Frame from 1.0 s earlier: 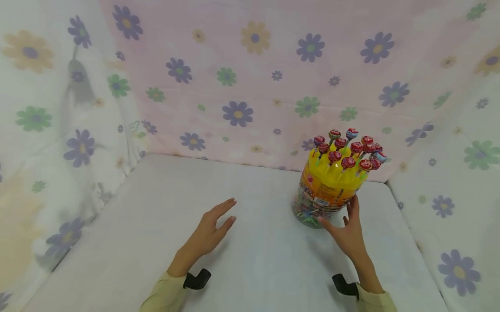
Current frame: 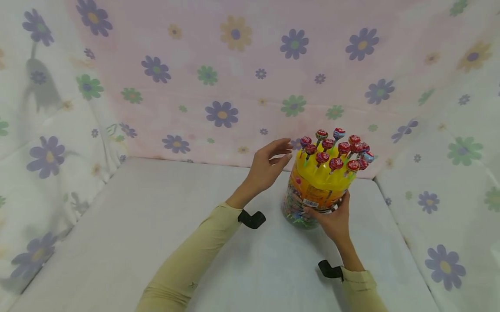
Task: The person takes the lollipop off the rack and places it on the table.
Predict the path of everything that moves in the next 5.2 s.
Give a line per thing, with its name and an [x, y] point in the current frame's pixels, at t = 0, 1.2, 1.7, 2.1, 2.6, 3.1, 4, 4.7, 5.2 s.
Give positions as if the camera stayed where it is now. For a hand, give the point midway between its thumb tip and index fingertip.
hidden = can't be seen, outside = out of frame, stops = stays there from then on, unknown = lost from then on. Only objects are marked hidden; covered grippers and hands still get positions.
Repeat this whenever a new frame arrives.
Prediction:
purple lollipop with red stick: [305, 143] [306, 142] [303, 138] [288, 145] [274, 165] [260, 184] [253, 187] stops
left hand: [286, 148] [300, 143] [297, 137] [285, 143] [270, 163] [256, 183] [248, 186] stops

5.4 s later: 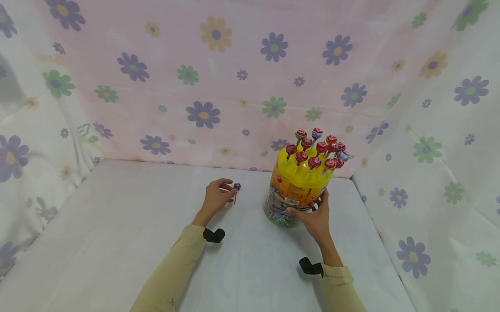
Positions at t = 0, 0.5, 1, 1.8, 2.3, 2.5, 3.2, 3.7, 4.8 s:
dark red lollipop with green stick: [291, 150] [291, 150] [291, 150] [291, 150] [291, 150] [292, 145] [270, 156] [239, 179] [227, 187]
left hand: [229, 187] [242, 182] [258, 171] [283, 152] [286, 150] [286, 147] [265, 156] [233, 179] [223, 187]

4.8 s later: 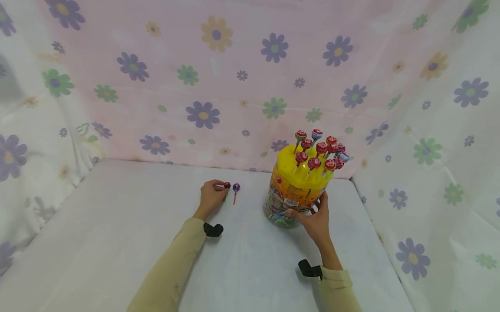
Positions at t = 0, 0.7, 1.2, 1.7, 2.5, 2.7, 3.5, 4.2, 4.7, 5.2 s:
red lollipop with yellow stick: [301, 159] [301, 159] [301, 159] [301, 159] [301, 159] [301, 159] [302, 160] [283, 151] [261, 165] [236, 179]
left hand: [222, 187] [221, 190] [216, 194] [226, 193] [264, 176] [274, 168] [295, 162] [278, 152] [258, 165] [232, 180]

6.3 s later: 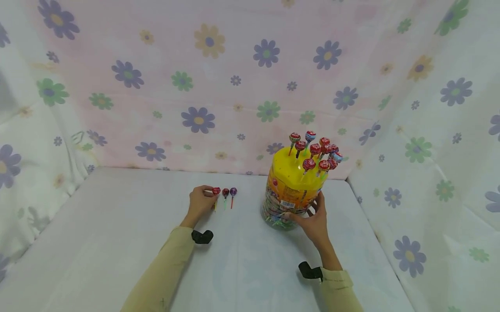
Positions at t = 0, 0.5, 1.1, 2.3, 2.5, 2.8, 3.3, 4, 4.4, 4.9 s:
left hand: [211, 193] [213, 193] [209, 194] [215, 186] [219, 185] [226, 181] [245, 170] [274, 150] [284, 141] [289, 138]

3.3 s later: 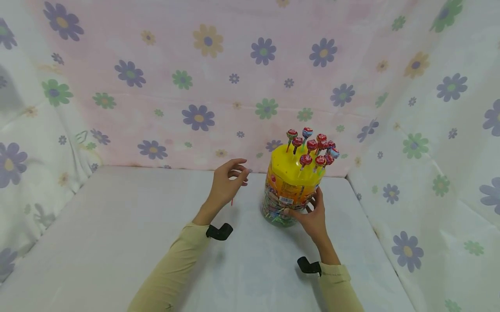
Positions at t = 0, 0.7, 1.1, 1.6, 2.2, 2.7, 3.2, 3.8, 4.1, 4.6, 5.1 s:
green lollipop with red stick: [291, 135] [291, 135] [291, 135] [292, 135] [283, 138] [263, 155] [234, 182] [210, 197] [205, 196] [206, 192] [206, 191]
left hand: [243, 166] [272, 147] [281, 138] [287, 135] [277, 138] [258, 155] [229, 181] [207, 197] [201, 196] [201, 192] [202, 191]

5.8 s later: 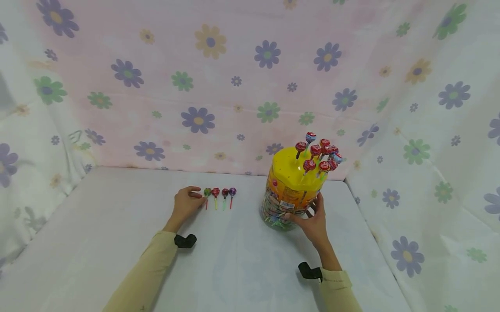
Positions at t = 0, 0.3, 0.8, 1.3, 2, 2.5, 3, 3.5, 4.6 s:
dark pink lollipop with dark stick: [300, 148] [300, 148] [300, 148] [300, 148] [300, 148] [300, 146] [301, 147] [301, 143] [252, 174]
left hand: [198, 193] [201, 191] [222, 182] [250, 168] [282, 154] [292, 152] [294, 151] [296, 145] [246, 175]

